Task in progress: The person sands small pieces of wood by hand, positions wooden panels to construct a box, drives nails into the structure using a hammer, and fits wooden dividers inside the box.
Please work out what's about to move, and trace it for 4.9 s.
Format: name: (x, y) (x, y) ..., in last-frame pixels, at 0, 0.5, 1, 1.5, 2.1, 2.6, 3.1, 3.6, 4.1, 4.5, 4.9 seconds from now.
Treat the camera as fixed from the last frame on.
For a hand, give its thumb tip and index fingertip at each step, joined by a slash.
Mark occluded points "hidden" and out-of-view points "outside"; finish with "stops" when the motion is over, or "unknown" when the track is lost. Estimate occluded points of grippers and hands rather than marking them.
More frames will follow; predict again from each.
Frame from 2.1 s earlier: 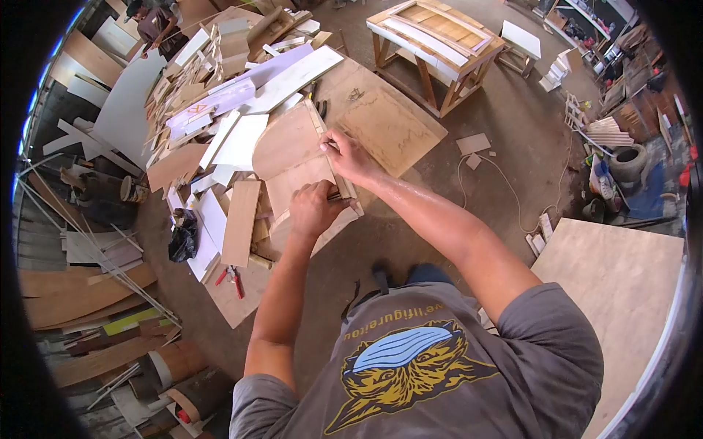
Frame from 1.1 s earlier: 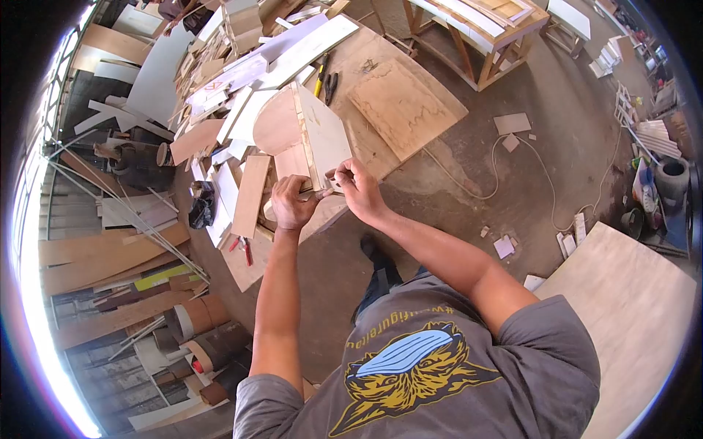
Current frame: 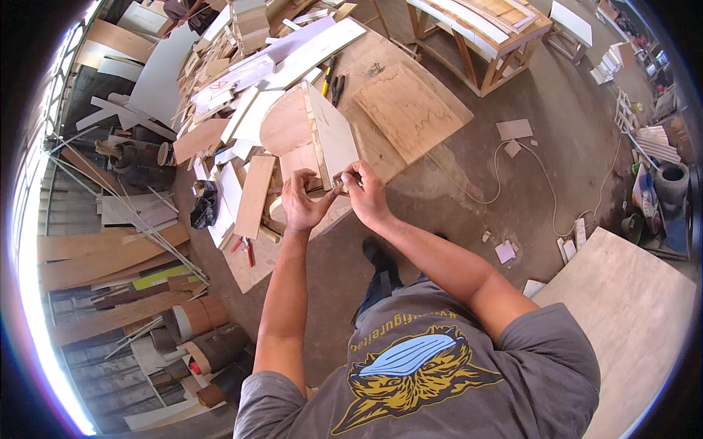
ball-peen hammer with yellow and black handle: (327, 78) (327, 78) (327, 78) (327, 78) (324, 76) (337, 57) (396, 163) (423, 214) (421, 225) (393, 230) (385, 234)
small steel nail: (335, 191) (339, 175) (328, 160) (315, 76) (310, 71) (294, 98) (326, 161) (339, 170) (341, 174) stops
left hand: (338, 188)/(316, 178) (339, 182)/(336, 176) (329, 164)/(324, 160) (314, 80)/(311, 76) (311, 73)/(308, 69) (292, 102)/(289, 93) (324, 162)/(318, 162) (339, 173)/(332, 171) (341, 177)/(333, 173) (342, 179)/(333, 176) (341, 182)/(334, 177)
right hand: (343, 175)/(345, 175) (341, 172)/(343, 171) (340, 156)/(338, 153) (327, 81)/(327, 80) (319, 99)/(317, 100) (318, 65)/(315, 61) (383, 153)/(388, 141) (407, 201)/(404, 186) (403, 217)/(398, 198) (383, 210)/(382, 197) (375, 213)/(374, 201)

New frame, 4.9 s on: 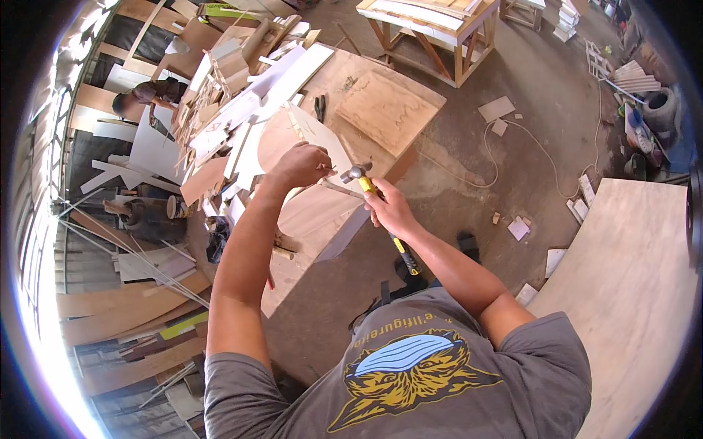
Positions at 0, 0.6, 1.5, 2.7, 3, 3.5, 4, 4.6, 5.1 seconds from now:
plywood box with rounded sides: (310, 156) (307, 149) (307, 151) (301, 163) (301, 170) (298, 172) (296, 176) (297, 177) (301, 181)
ball-peen hammer with yellow and black handle: (380, 211) (372, 204) (368, 210) (371, 220) (368, 226) (359, 224) (369, 228) (368, 230) (371, 224)
small steel nail: (333, 170) (332, 169) (327, 183) (325, 193) (326, 192) (322, 192) (315, 198) hidden hidden
left hand: (332, 174)/(325, 172) (330, 173)/(326, 171) (328, 186)/(323, 184) (321, 196)/(318, 191) (322, 194)/(318, 194) (322, 195)/(315, 195) (314, 207)/(289, 175) (327, 198)/(305, 180) (328, 200)/(314, 187)
right hand: (366, 193)/(364, 185) (359, 187)/(357, 176) (356, 191)/(355, 179) (358, 205)/(360, 192) (356, 210)/(356, 198) (351, 206)/(350, 192) (360, 209)/(360, 201) (357, 215)/(358, 197) (345, 208)/(355, 203)

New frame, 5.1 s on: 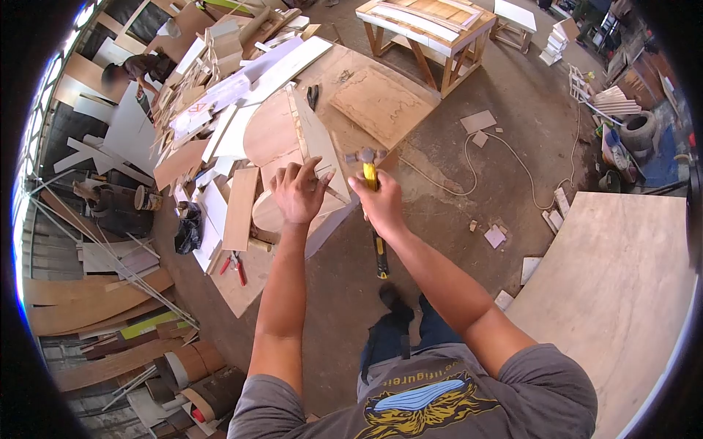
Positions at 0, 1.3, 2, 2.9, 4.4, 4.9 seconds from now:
plywood box with rounded sides: (294, 159) (292, 158) (294, 160) (296, 160) (296, 146) (283, 150)
ball-peen hammer with yellow and black handle: (375, 203) (344, 183) (365, 214) (368, 210) (379, 207) (379, 193)
left hand: (331, 174)/(317, 158) (323, 177)/(319, 174) (323, 175)/(320, 172) (321, 179)/(317, 178) (318, 169)/(300, 177) (312, 168)/(301, 178)
right hand: (351, 182)/(359, 181) (321, 162)/(334, 170) (355, 194)/(356, 181) (360, 189)/(358, 180) (368, 198)/(365, 190) (365, 182)/(363, 175)

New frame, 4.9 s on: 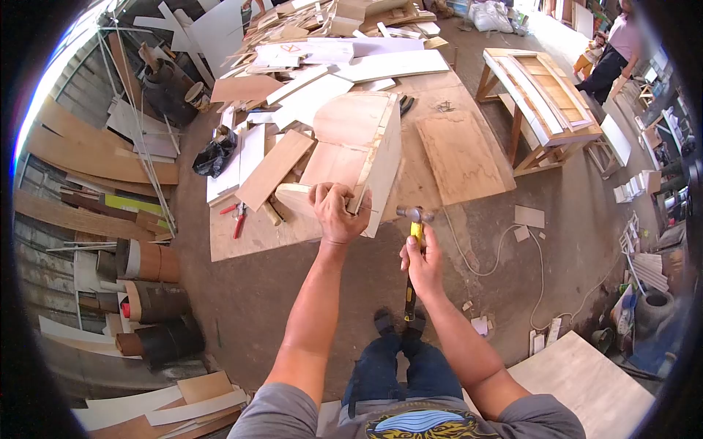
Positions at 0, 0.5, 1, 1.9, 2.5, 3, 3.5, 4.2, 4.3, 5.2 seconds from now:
plywood box with rounded sides: (349, 156) (363, 160) (371, 167) (382, 166) (380, 164) (381, 165) (381, 164) (378, 164) stops
ball-peen hammer with yellow and black handle: (414, 255) (407, 264) (404, 268) (398, 255) (400, 254) (399, 254) (395, 258) (379, 254) (396, 257) (389, 253)
left hand: (368, 191)/(351, 196) (376, 204)/(349, 197) (368, 215)/(341, 199) (338, 196)/(341, 201) (337, 195)/(342, 199) stops
right hand: (409, 236)/(410, 226) (404, 257)/(410, 237) (403, 262)/(412, 240) (397, 253)/(405, 230) (397, 255)/(405, 231) (396, 255)/(406, 233) (392, 261)/(404, 238) (375, 254)/(389, 233) (393, 258)/(407, 239) (383, 255)/(402, 235)

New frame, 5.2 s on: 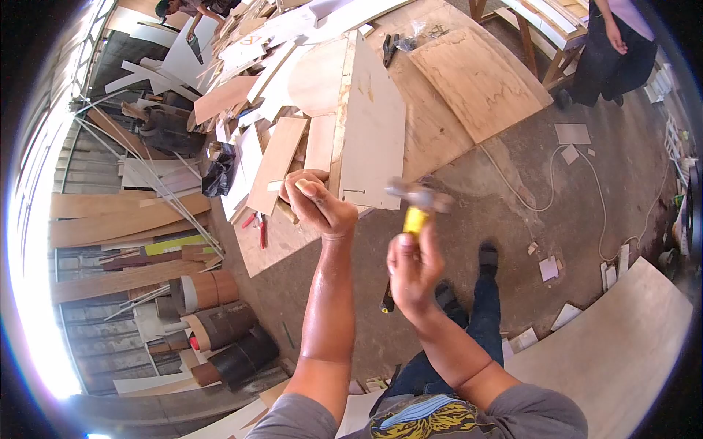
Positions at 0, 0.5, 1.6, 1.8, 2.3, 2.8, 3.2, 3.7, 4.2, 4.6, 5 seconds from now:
plywood box with rounded sides: (348, 121) (351, 120) (349, 119) (349, 119) (346, 120) (346, 120) (344, 122) (344, 123) (341, 122) (324, 127) (283, 140)
ball-peen hammer with yellow and black handle: (412, 233) (433, 242) (390, 229) (396, 228) (427, 223) (392, 219) (406, 224) (410, 216) (378, 223) (384, 227) (442, 234)
left hand: (301, 185)/(321, 186) (305, 182)/(319, 187) (300, 178)/(317, 183) (298, 181)/(319, 185) (300, 181)/(313, 185) (299, 180)/(312, 185) (295, 181)/(312, 186) (297, 183)/(311, 186) (291, 183)/(310, 187) (290, 193)/(309, 186) (307, 220)/(287, 176)
right hand: (404, 239)/(424, 203) (427, 247)/(429, 222) (386, 232)/(392, 204) (393, 234)/(408, 203) (421, 228)/(423, 202) (393, 218)/(402, 189) (384, 226)/(395, 190) (392, 218)/(403, 186) (372, 224)/(384, 191) (379, 223)/(388, 192) (433, 221)/(444, 187)

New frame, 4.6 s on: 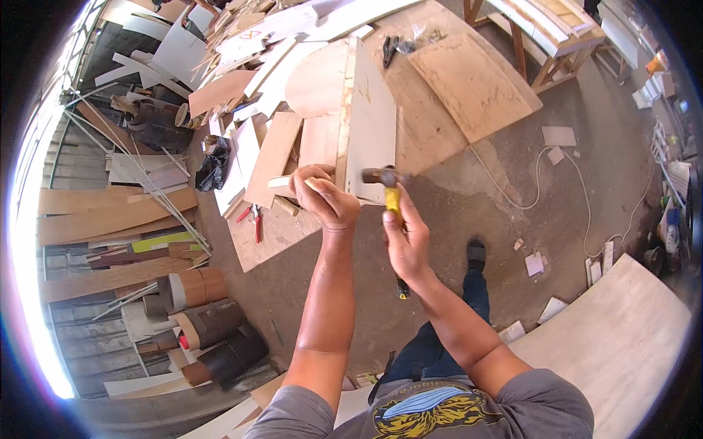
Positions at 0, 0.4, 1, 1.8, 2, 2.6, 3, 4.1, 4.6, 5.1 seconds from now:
plywood box with rounded sides: (344, 121) (305, 131) (301, 136) (309, 119) (320, 101) (332, 91) (332, 110) (303, 117) (319, 102) (338, 114)
ball-peen hammer with yellow and black handle: (393, 216) (446, 223) (457, 228) (473, 175) (463, 132) (442, 113) stops
left hand: (311, 181)/(325, 176) (328, 206)/(305, 166) (334, 194)/(311, 175) (360, 180)/(335, 157) (360, 94)/(338, 96) (367, 74)/(355, 76) (313, 66)/(298, 44) (266, 99)/(254, 106) (269, 122)/(259, 127) (268, 127)/(265, 125)
right hand: (389, 212)/(396, 184) (440, 210)/(448, 180) (450, 212)/(461, 176) (462, 173)/(465, 149) (462, 135)/(458, 117) (436, 116)/(424, 100) (405, 121)/(410, 115) (351, 59)/(364, 45) (353, 23)/(365, 16) (484, 101)/(523, 89)

